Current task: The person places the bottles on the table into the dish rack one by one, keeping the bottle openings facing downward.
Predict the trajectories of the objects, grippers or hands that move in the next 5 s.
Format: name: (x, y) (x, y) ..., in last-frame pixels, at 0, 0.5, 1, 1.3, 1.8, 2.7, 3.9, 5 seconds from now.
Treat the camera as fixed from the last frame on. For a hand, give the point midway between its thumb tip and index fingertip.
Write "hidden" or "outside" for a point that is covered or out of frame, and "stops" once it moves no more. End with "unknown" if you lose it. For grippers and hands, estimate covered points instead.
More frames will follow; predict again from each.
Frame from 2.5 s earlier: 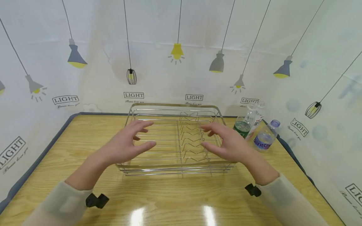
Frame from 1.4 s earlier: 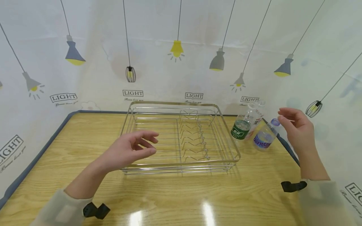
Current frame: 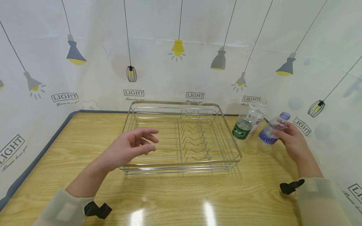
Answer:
clear bottle with blue and purple label: (274, 129) (276, 122) (268, 117) (251, 119) (215, 125) (179, 136) (168, 135) (169, 134)
left hand: (159, 139) (159, 138) (158, 137) (158, 136) (163, 134) (175, 127) (165, 128) (159, 131)
right hand: (268, 124) (275, 118) (268, 113) (251, 115) (217, 121) (182, 131) (185, 133) (187, 131)

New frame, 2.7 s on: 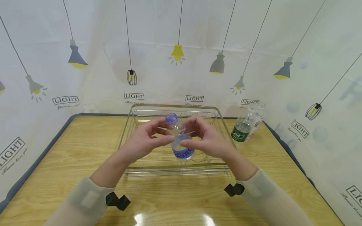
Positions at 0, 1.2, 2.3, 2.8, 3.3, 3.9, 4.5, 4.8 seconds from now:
clear bottle with blue and purple label: (179, 137) (168, 136) (169, 135) (169, 135) (169, 136) (170, 137) (170, 128) (170, 129)
left hand: (175, 129) (165, 130) (159, 134) (163, 133) (168, 136) (170, 137) (167, 128) (168, 128)
right hand: (182, 133) (184, 135) (186, 133) (187, 131) (184, 130) (184, 126) (181, 125) (178, 125)

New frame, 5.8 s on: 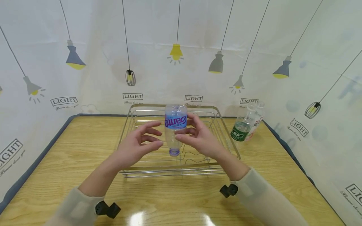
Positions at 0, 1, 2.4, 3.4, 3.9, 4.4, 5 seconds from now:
clear bottle with blue and purple label: (175, 129) (176, 122) (149, 86) (141, 105) (142, 109) (141, 112) (139, 112)
left hand: (163, 132) (125, 150) stops
right hand: (179, 124) (180, 118) (154, 84) (146, 101) (147, 106) stops

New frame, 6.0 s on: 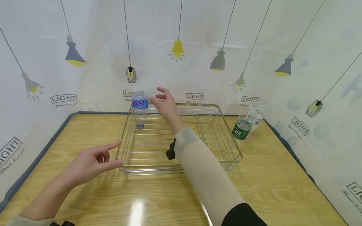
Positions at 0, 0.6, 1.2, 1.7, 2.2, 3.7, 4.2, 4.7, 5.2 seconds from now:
peach tea bottle with pink and white label: (257, 119) (257, 119) (257, 119) (257, 119) (257, 119) (258, 120) (272, 113) (284, 102) (255, 103)
right hand: (155, 93) (163, 83) (202, 93) (254, 91) (275, 101) (256, 112) (273, 105) (287, 91) (259, 91)

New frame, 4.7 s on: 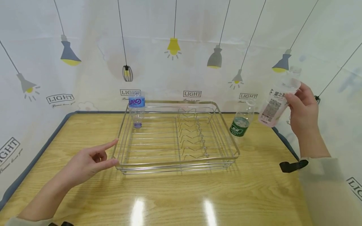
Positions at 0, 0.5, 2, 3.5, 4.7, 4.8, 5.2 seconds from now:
peach tea bottle with pink and white label: (279, 98) (250, 99) (181, 126) (171, 121) (168, 126) stops
left hand: (122, 148) (122, 148) (178, 111) (151, 111) (167, 128) stops
right hand: (284, 88) (255, 88) (184, 115) (189, 123) (184, 123) (184, 123) (186, 116)

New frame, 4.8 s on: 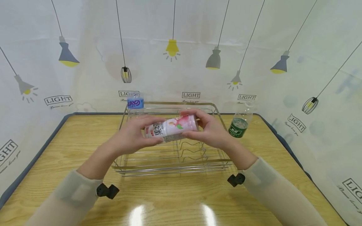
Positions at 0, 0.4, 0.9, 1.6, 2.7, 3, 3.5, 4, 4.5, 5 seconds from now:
peach tea bottle with pink and white label: (167, 127) (168, 126) (166, 118) (169, 118) (174, 114) (174, 110) (170, 99) (156, 86) (150, 82) (153, 92)
left hand: (166, 130) (164, 130) (162, 122) (168, 123) (132, 135) (120, 148) (119, 151) stops
right hand: (183, 124) (185, 117) (181, 116) (176, 115) (179, 110) (179, 106) (176, 97) (163, 85) (156, 81) (158, 90)

